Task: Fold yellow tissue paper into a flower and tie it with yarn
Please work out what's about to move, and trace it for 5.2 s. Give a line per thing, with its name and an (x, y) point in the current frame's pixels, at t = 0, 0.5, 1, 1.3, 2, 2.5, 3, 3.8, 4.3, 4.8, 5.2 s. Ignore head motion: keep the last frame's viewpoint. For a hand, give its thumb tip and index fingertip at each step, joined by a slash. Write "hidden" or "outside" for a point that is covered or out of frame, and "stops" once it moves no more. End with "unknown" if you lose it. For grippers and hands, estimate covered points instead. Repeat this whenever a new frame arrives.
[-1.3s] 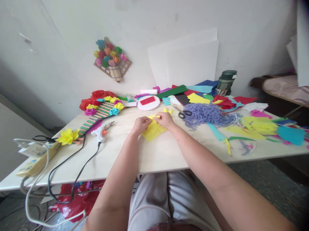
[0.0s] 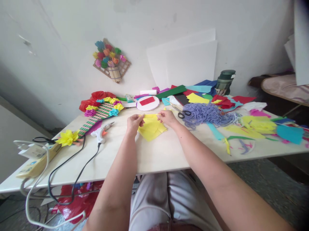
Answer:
pleated yellow tissue strip: (151, 116) (161, 101) (170, 105) (168, 108) hidden hidden hidden hidden hidden hidden hidden
yellow tissue paper sheet: (152, 129) (152, 129) (152, 129) (152, 129) (152, 129) (149, 128) (146, 120) (145, 117) (145, 122) (149, 118) (153, 121)
left hand: (144, 115)/(143, 119) (142, 113)/(144, 116) (145, 115)/(145, 118) (144, 115)/(145, 118) (141, 115)/(140, 114) (141, 114)/(139, 113) (143, 115)/(138, 111) (143, 118)/(137, 109) (147, 123)/(146, 112) (145, 122)/(147, 117) (150, 128)/(153, 120)
right hand: (157, 116)/(158, 118) (167, 107)/(166, 110) (177, 108)/(175, 109) (175, 110)/(173, 111) (164, 111)/(164, 112) (157, 120)/(159, 120) (156, 115)/(158, 117) (158, 115)/(160, 116) (159, 115)/(160, 115) (162, 110)/(164, 110) (162, 111)/(164, 112)

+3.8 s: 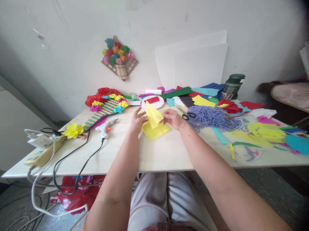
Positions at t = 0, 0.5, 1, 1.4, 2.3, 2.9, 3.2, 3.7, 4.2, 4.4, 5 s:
yellow tissue paper sheet: (154, 115) (154, 119) (156, 116) (159, 120) (156, 124) (156, 120) (156, 122) (157, 128) stops
left hand: (147, 117)/(141, 107) (151, 121)/(150, 111) (149, 120)/(151, 116) (154, 127)/(157, 120) (151, 120)/(155, 117) (149, 114)/(149, 114) (149, 115)/(150, 115) (152, 120)/(151, 122) (152, 120)/(151, 121) (152, 119)/(153, 119) (150, 119)/(152, 115)
right hand: (163, 115)/(165, 116) (164, 115)/(165, 115) (167, 110)/(168, 111) (167, 111)/(168, 112) (166, 112)/(168, 113) (160, 111)/(160, 115) (161, 112)/(165, 117) (158, 118)/(159, 120) (160, 117)/(159, 116) (160, 117)/(159, 115) (163, 117)/(160, 114)

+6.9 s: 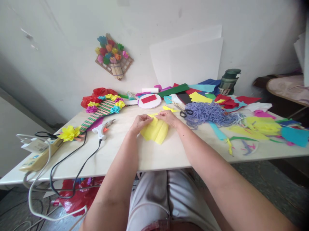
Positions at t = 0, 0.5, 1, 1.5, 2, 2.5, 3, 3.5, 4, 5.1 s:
yellow tissue paper sheet: (155, 129) (155, 128) (156, 129) (154, 120) (156, 123) (156, 123) (156, 123) (156, 123) (156, 123) (153, 126)
left hand: (153, 120)/(152, 121) (152, 118)/(150, 123) (151, 118)/(150, 122) (149, 114)/(146, 117) (150, 115)/(150, 118) (149, 115)/(150, 118) (150, 116)/(149, 118) (150, 118)/(148, 121) stops
right hand: (156, 117)/(160, 120) (156, 116)/(158, 119) (156, 116)/(158, 119) (158, 111)/(157, 114) (157, 114)/(158, 116) (157, 114)/(158, 116) (157, 114)/(159, 116) (157, 115)/(159, 117) (157, 115)/(159, 116) (153, 122)/(154, 119)

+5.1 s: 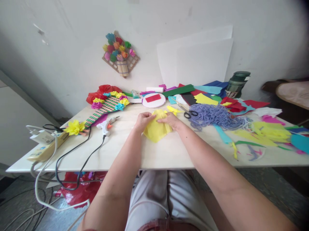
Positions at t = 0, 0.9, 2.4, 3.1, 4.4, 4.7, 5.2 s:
left hand: (156, 116)/(153, 119) (154, 114)/(152, 116) (151, 114)/(150, 115) (150, 112)/(150, 116) (153, 113)/(152, 115) stops
right hand: (157, 121)/(157, 119) (157, 121)/(157, 119) (161, 117)/(158, 115) (162, 117)/(157, 116) (159, 116)/(160, 115) stops

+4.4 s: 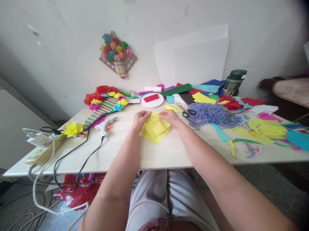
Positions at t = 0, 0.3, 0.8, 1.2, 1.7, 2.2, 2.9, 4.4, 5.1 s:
yellow tissue paper sheet: (156, 124) (156, 125) (156, 124) (157, 124) (157, 125) (157, 126) (157, 126) (158, 117) (157, 119)
right hand: (158, 116)/(158, 115) (158, 115)/(158, 115) (158, 115)/(159, 116) (159, 114)/(161, 117) (157, 115)/(160, 118) (157, 115)/(158, 118) (157, 116)/(158, 119) (161, 110)/(162, 112) (160, 112)/(161, 113)

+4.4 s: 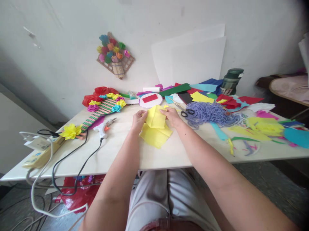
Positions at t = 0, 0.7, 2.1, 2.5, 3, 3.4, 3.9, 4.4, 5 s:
yellow tissue paper sheet: (156, 117) (155, 119) (155, 120) (155, 120) (154, 121) stops
right hand: (160, 110)/(160, 112) (158, 112)/(159, 113) (157, 114)/(155, 113) (156, 114)/(153, 112) (156, 116)/(153, 113) (156, 116)/(152, 113) (156, 115)/(152, 112) (155, 115)/(153, 112) (158, 118)/(151, 117)

